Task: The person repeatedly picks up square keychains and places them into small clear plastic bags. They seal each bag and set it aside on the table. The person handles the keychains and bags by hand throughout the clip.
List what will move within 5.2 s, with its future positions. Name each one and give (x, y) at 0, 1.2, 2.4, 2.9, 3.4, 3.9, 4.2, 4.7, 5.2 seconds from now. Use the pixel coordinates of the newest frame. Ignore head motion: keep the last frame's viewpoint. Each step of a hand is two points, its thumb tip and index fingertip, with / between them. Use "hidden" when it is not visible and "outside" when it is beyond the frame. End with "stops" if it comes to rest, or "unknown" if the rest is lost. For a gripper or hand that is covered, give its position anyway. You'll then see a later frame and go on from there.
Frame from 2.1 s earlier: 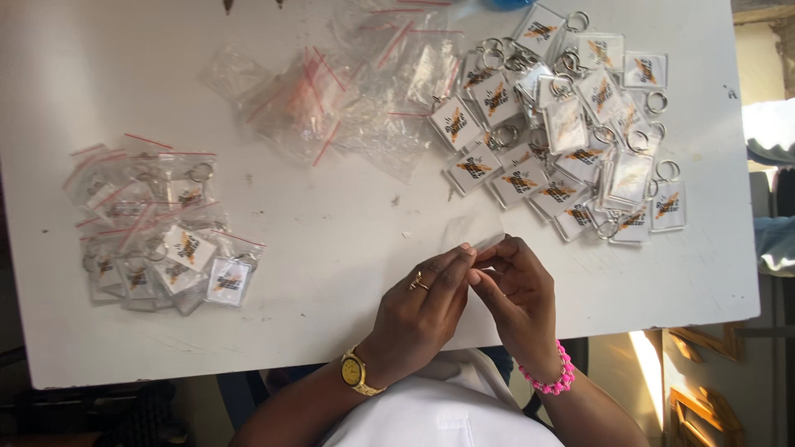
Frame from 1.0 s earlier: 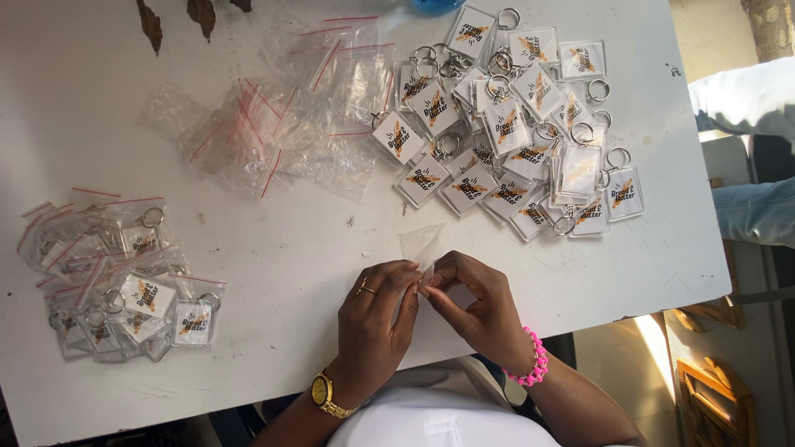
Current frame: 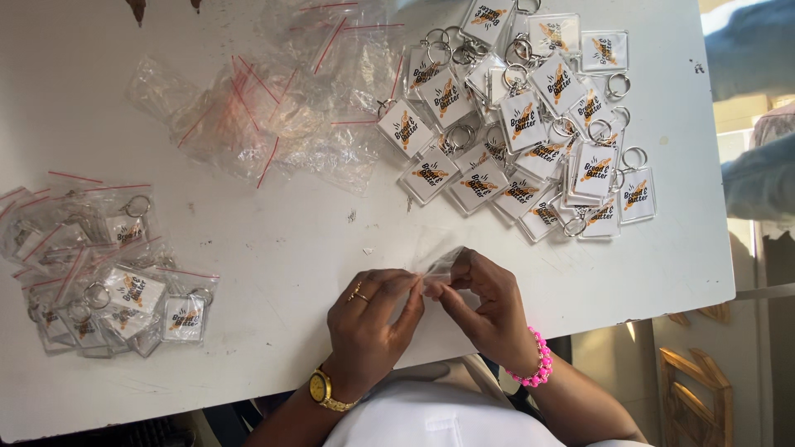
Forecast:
small clear zip bag: (435, 263) (379, 251) (378, 243) (403, 251) (392, 251) (400, 263) (393, 268) (432, 310) (432, 305)
square acrylic logo keychain: (430, 175) (410, 190) (451, 297) (438, 291) (423, 274) (406, 263) (397, 268) (433, 306) (432, 302)
left hand: (415, 280)/(414, 277) (361, 263)/(357, 264) (367, 257)/(371, 266) (399, 269)/(396, 268) (392, 273)/(399, 266) (384, 275)/(391, 273) (382, 288)/(387, 285) (402, 326)/(412, 317) (408, 306)/(415, 314)
right hand: (433, 287)/(439, 289) (449, 172)/(438, 172) (463, 264)/(442, 274) (479, 291)/(469, 316) (445, 324)/(440, 325) (423, 312)/(405, 306) (439, 301)/(437, 293) (453, 315)/(453, 312) (449, 305)/(448, 309)

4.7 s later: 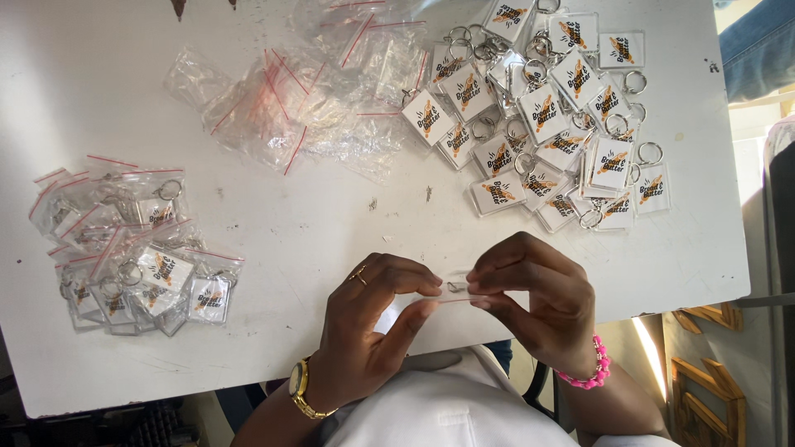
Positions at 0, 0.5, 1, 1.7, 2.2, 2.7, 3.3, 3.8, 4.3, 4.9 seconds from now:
small clear zip bag: (455, 287) (453, 283) (453, 285) (455, 297) (425, 312) (308, 297) (163, 326) (201, 312) (156, 262) (133, 257)
square acrylic logo keychain: (455, 284) (453, 282) (453, 283) (455, 297) (426, 313) (305, 300) (160, 337) (198, 316) (158, 270) (136, 262)
left hand: (426, 298)/(436, 292) (431, 283)/(437, 291) (452, 296)/(455, 289) (439, 305)/(431, 303) (404, 316)/(406, 307) (275, 316)/(271, 309) (151, 342)/(107, 317) (183, 334)/(161, 305) (89, 310)/(47, 299) (86, 300)/(68, 285)
right hand: (474, 293)/(474, 291) (470, 285)/(468, 289) (468, 289)/(463, 300) (493, 282)/(478, 299) (456, 297)/(454, 304) (405, 294)/(407, 297) (295, 312)/(296, 309) (226, 327)/(229, 320) (167, 278)/(171, 261) (185, 264)/(179, 248)

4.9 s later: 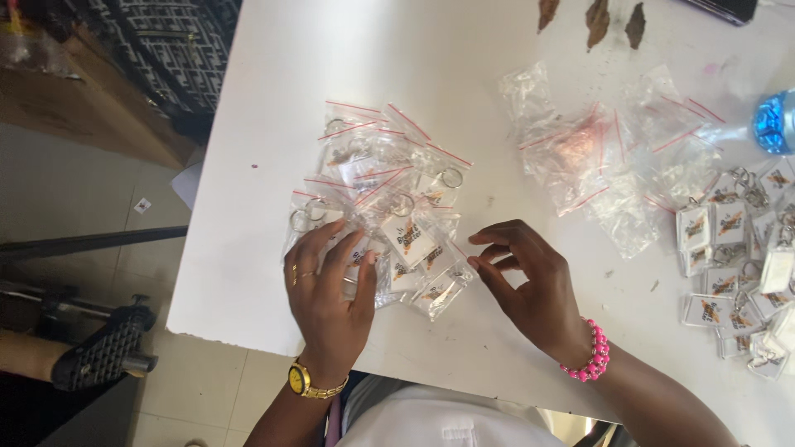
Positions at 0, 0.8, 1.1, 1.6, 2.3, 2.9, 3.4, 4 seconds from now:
small clear zip bag: hidden hidden hidden hidden hidden (725, 358) (730, 366) (713, 339)
bunch of empty clear zip bags: (581, 154) (606, 198) (610, 223) (581, 222) (585, 237) stops
loose bunch of clear zip bags: (677, 137) (677, 137) (677, 137) (635, 128) (628, 227) (625, 239) stops
left hand: (367, 253)/(360, 231) (468, 294)/(475, 283) (556, 285)/(558, 255) (511, 150)/(530, 115) (584, 294)/(595, 280) (711, 368)/(731, 368) (714, 391)/(752, 378) (686, 352)/(718, 344)
right hand: (473, 262)/(474, 244) (609, 224)/(586, 197) (597, 284)/(631, 227) (588, 194)/(629, 137) (655, 303)/(652, 279) (730, 390)/(712, 382) (738, 373)/(731, 368) (716, 358)/(720, 363)

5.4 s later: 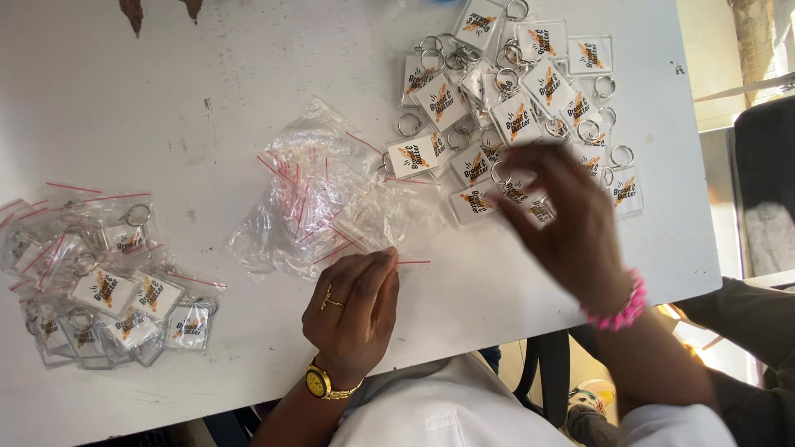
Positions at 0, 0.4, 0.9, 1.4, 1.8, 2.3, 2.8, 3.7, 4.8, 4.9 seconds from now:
small clear zip bag: (400, 242) (402, 239) (410, 238) (425, 261) (426, 261) (424, 264) (427, 286) (430, 273) (445, 303) (443, 287)
square acrylic logo keychain: (517, 120) (513, 121) (516, 208) (449, 273) (447, 273) (434, 269) (428, 289) (430, 271) (448, 302) (448, 281)
left hand: (391, 261)/(390, 254) (398, 256)/(395, 251) (411, 261)/(406, 257) (425, 263)/(420, 264) (420, 264)/(418, 258) (415, 263)/(417, 259) (418, 280)/(418, 280) (416, 292)/(417, 300) (408, 317)/(411, 282) (436, 320)/(421, 282)
right hand: (490, 195)/(502, 173) (494, 137)/(516, 93) (530, 202)/(510, 206) (475, 264)/(458, 278) (471, 257)/(454, 273) (452, 264)/(440, 269) (450, 275)/(425, 270) (458, 282)/(450, 275) (475, 291)/(475, 295) (483, 289)/(481, 294)

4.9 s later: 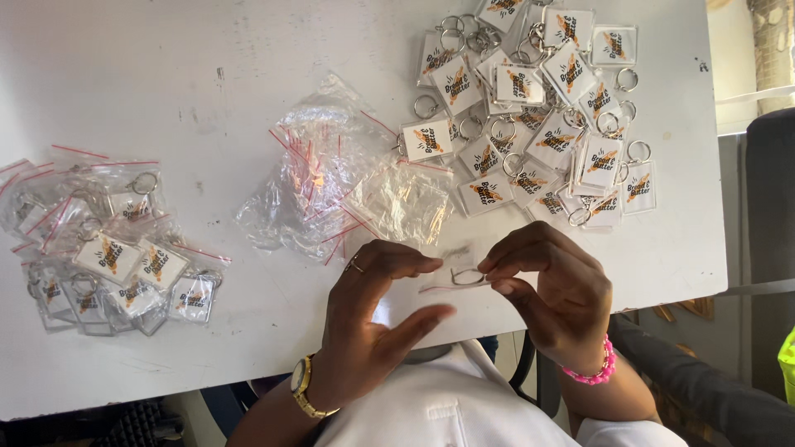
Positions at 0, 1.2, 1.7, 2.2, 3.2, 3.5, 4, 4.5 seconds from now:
small clear zip bag: (455, 272) (460, 274) (472, 258) (466, 259) (320, 293) (286, 288) (283, 287) (150, 303)
square acrylic logo keychain: (460, 267) (460, 274) (460, 264) (452, 268) (310, 307) (279, 300) (278, 302) (142, 314)
left hand: (447, 304)/(434, 266) (459, 272)/(450, 271) (460, 288)/(445, 246) (431, 285)/(418, 279) (253, 324)/(257, 327) (210, 336)/(207, 340) (194, 357)/(198, 343) (84, 343)/(98, 339)
right hand: (497, 276)/(493, 281) (477, 265)/(477, 280) (516, 245)/(521, 247) (472, 273)/(478, 244) (335, 300)/(337, 267) (309, 293)/(312, 261) (272, 302)/(274, 265) (169, 297)/(185, 291)

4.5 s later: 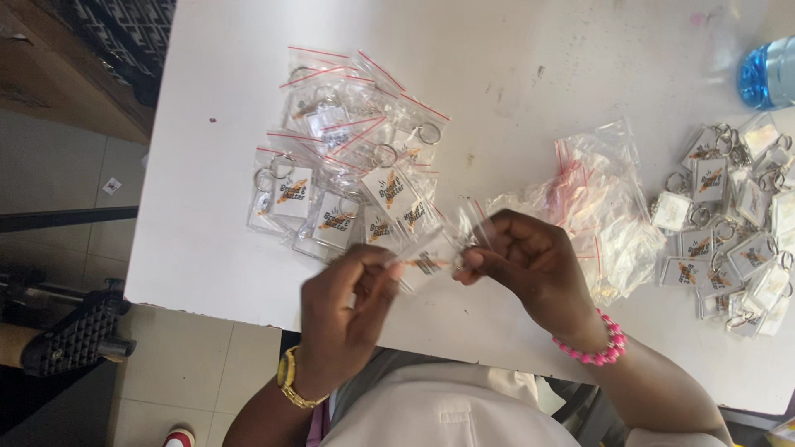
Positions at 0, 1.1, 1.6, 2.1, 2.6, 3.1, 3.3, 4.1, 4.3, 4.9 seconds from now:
small clear zip bag: (440, 253) (379, 181) stops
square acrylic logo keychain: (427, 261) (370, 181) stops
small clear zip bag: hidden hidden hidden (636, 252) (695, 273) (690, 342) (713, 351) (717, 345) (716, 342) (703, 324)
left hand: (398, 271)/(397, 270) (404, 220)/(403, 205) (499, 276)/(477, 279) (563, 290)/(558, 250) (636, 320)/(656, 296) (721, 344)/(707, 343) (717, 346)/(703, 344) (734, 361)/(712, 352) (730, 361)/(717, 344) (719, 344)/(723, 337)
right hand: (467, 257)/(473, 256) (472, 256)/(471, 227) (550, 267)/(559, 245) (608, 254)/(609, 253) (680, 291)/(697, 276) (702, 353)/(690, 343) (710, 352)/(694, 348) (699, 351)/(702, 356) (701, 347)/(703, 349) (699, 342)/(698, 340)

